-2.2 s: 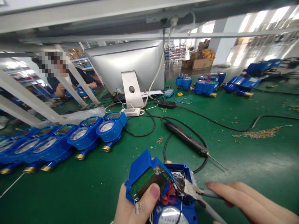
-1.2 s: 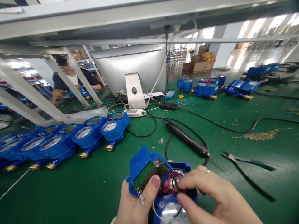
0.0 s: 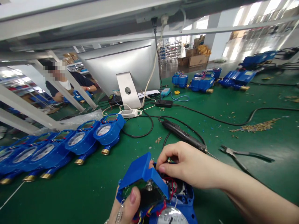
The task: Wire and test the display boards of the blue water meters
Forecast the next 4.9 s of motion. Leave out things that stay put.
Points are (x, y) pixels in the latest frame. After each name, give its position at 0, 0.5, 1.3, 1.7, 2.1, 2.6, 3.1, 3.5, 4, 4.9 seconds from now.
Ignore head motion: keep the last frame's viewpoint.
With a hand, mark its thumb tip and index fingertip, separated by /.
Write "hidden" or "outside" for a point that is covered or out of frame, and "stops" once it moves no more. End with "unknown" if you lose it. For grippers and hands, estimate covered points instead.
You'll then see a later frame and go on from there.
LCD display board in blue holder with wires: (142, 182) (136, 179) (126, 172) (125, 174) (134, 175) (135, 177) (130, 187) (127, 191) (127, 182) (127, 178)
left hand: (138, 184)/(144, 171) (137, 181)/(135, 164) (129, 172)/(137, 181) (132, 174)/(138, 192) (138, 173)/(147, 174) (137, 171)/(147, 170) (142, 190)/(136, 189) (142, 194)/(137, 185) (134, 188)/(132, 188) (133, 178)/(137, 191)
right hand: (161, 169)/(160, 173) (168, 162)/(163, 160) (165, 177)/(157, 173) (162, 175)/(158, 179) (158, 171)/(158, 182) (158, 170)/(162, 181) (155, 180)/(170, 202) (158, 187)/(169, 200) (168, 185)/(170, 191) (172, 189)/(163, 192)

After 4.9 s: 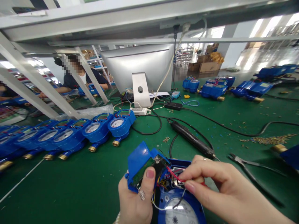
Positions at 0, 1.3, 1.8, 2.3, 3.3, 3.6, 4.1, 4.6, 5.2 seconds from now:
LCD display board in blue holder with wires: (146, 166) (153, 168) hidden hidden (156, 181) (157, 182) (162, 185) (180, 175) (189, 176)
left hand: (152, 165)/(153, 178) (152, 163)/(153, 156) unknown
right hand: (187, 181)/(178, 182) (184, 160)/(183, 165) (179, 166)/(178, 167) (164, 172)/(168, 173) (186, 198)/(180, 179) (185, 205)/(181, 183) (190, 208)/(185, 189) (203, 185)/(187, 161) (197, 188)/(200, 172)

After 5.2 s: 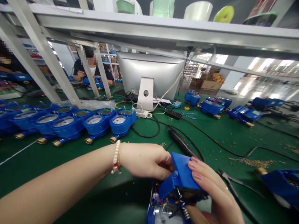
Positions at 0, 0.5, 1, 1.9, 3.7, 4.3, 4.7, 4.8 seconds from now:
LCD display board in blue holder with wires: (185, 179) (198, 188) (191, 180) (181, 168) (166, 155) (168, 157) stops
left hand: (170, 179)/(166, 189) (178, 178)/(169, 180) (178, 185)/(172, 179) (168, 177)/(159, 178) (163, 158)/(156, 170) (163, 162)/(156, 174) stops
right hand: (188, 192)/(195, 176) (196, 195)/(203, 181) unknown

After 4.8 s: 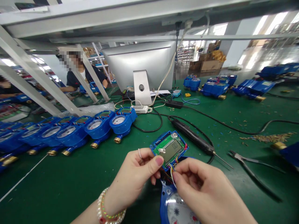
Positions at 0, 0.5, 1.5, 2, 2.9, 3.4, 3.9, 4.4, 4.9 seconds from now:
right hand: (174, 173)/(173, 182) (179, 178)/(175, 181) (180, 176)/(181, 186) (172, 183)/(176, 194) unknown

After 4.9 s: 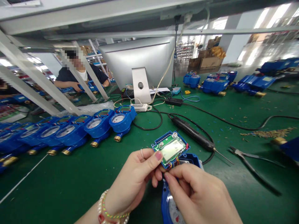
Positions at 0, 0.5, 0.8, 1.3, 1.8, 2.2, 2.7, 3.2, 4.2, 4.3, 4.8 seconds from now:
left hand: (165, 151)/(162, 167) (163, 150)/(160, 164) (165, 151)/(162, 166) (166, 152)/(163, 166) (169, 153)/(165, 168) (169, 153)/(165, 168) stops
right hand: (173, 175)/(171, 185) (181, 173)/(177, 174) (181, 160)/(182, 132) (177, 162)/(177, 131) (179, 162)/(178, 132) (183, 162)/(179, 133) (179, 164)/(178, 132) (180, 163)/(179, 132) (180, 164)/(180, 132) (180, 165)/(179, 132) (182, 168)/(181, 132)

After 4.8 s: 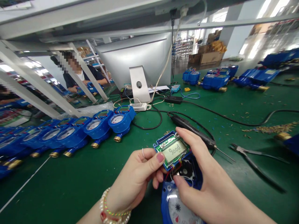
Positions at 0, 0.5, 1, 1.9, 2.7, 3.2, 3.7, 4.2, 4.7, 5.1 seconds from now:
LCD display board in blue holder with wires: (172, 150) (173, 151) (174, 152) (179, 160) (179, 163) (179, 159) (179, 159) (178, 158) (176, 161) (178, 162)
left hand: (168, 154)/(165, 168) (169, 156)/(166, 169) (166, 153)/(163, 169) (169, 163)/(163, 155) (180, 184)/(170, 148) (174, 181)/(168, 146) (175, 181)/(168, 146) (175, 181)/(165, 146) (178, 182)/(167, 150) (180, 186)/(166, 150)
right hand: (180, 167)/(178, 131) (179, 167)/(179, 131) (175, 170)/(183, 122) (174, 169)/(172, 129) (195, 180)/(192, 133) (184, 175)/(183, 130) (192, 173)/(185, 132) (190, 172)/(181, 134) (186, 170)/(181, 134) (186, 173)/(186, 130)

